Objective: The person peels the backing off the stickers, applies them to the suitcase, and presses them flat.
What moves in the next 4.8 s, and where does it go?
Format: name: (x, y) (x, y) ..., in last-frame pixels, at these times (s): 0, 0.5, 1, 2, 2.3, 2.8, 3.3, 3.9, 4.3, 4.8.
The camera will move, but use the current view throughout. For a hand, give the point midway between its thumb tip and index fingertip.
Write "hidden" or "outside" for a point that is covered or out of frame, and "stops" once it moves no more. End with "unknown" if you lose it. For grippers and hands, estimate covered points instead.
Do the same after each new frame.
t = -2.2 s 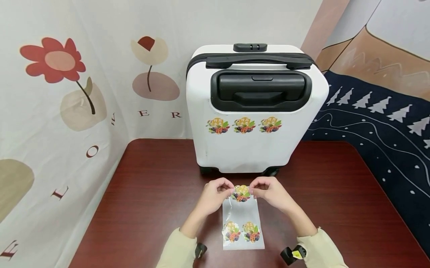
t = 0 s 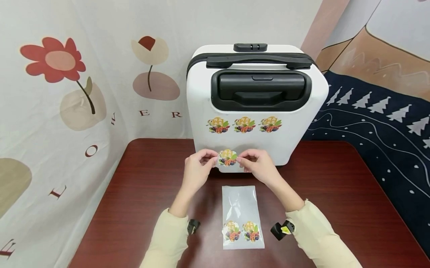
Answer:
colorful fruit sticker: (228, 158) (219, 146) (219, 143) stops
left hand: (212, 157) (203, 145) (202, 143) (202, 141) (202, 142) (201, 141) (203, 144) stops
right hand: (232, 161) (223, 148) (222, 145) (222, 143) (221, 143) (224, 145) (226, 146) (204, 149) (216, 149) (204, 147)

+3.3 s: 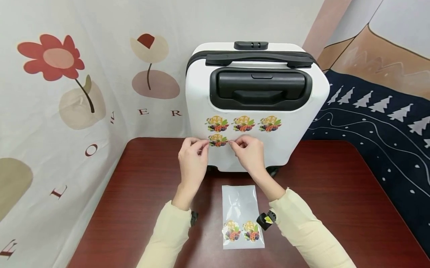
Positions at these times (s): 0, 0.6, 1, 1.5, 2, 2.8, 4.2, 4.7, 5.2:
left hand: (202, 143) (200, 144) (200, 144) (200, 144) (199, 144) (200, 145) (201, 147) (207, 165) (215, 194)
right hand: (226, 145) (204, 148) (215, 148) (204, 146) (215, 154) (216, 156) (225, 153) (242, 168) (251, 194)

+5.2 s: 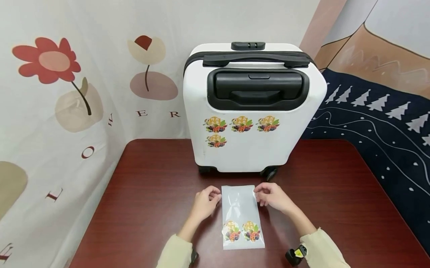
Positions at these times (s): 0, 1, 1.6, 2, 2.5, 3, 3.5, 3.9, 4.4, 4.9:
white glossy backing sheet: (241, 216) (241, 216) (240, 215) (243, 215) (246, 197) (246, 188) (245, 186) (247, 186) (248, 187) (245, 188)
colorful fruit sticker: (231, 231) (231, 231) (229, 230) (233, 230) (237, 216) (236, 211) stops
colorful fruit sticker: (251, 231) (251, 231) (249, 230) (253, 230) (257, 214) (253, 208) hidden hidden hidden (250, 214)
left hand: (214, 195) (218, 204) (220, 201) (219, 203) (224, 210) (225, 202) (225, 203) (226, 202) (227, 200) (223, 201)
right hand: (250, 194) (253, 199) (250, 197) (250, 197) (257, 184) (252, 189) (237, 206) stops

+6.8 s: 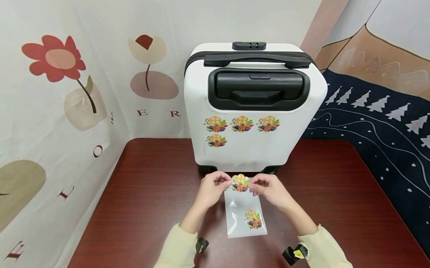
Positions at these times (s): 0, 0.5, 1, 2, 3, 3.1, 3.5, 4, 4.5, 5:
colorful fruit sticker: (241, 183) (241, 169) (239, 148) (239, 143) stops
left hand: (225, 182) (225, 168) (224, 146) (224, 141) (224, 141) (224, 141) (223, 144) (225, 148) stops
right hand: (243, 188) (244, 172) (243, 151) (243, 145) (242, 144) (243, 144) (242, 145) (237, 149) (231, 152) (233, 153)

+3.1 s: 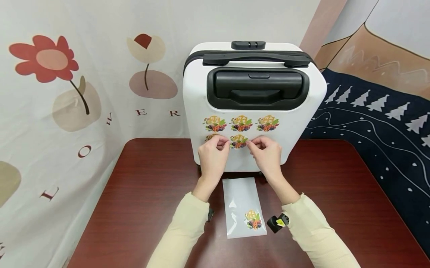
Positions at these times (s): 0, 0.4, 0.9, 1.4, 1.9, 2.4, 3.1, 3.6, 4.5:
left hand: (223, 140) (223, 143) (224, 148) (222, 149) (221, 150) (220, 150) (221, 151) stops
right hand: (242, 144) (241, 145) (236, 149) (230, 151) (232, 153) (231, 153) (236, 153) (241, 150) (244, 150)

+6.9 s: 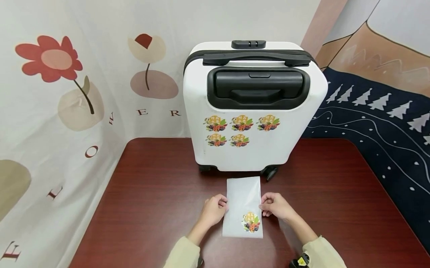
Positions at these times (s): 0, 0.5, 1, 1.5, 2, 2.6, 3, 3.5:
white glossy backing sheet: (243, 207) (243, 207) (244, 202) (242, 198) (238, 195) (244, 196) stops
colorful fruit sticker: (251, 222) (250, 222) (252, 214) (250, 208) (248, 210) (247, 211) (247, 211) (240, 208)
left hand: (222, 206) (221, 205) (220, 199) (218, 195) (244, 210) (244, 212) (244, 212) (236, 209)

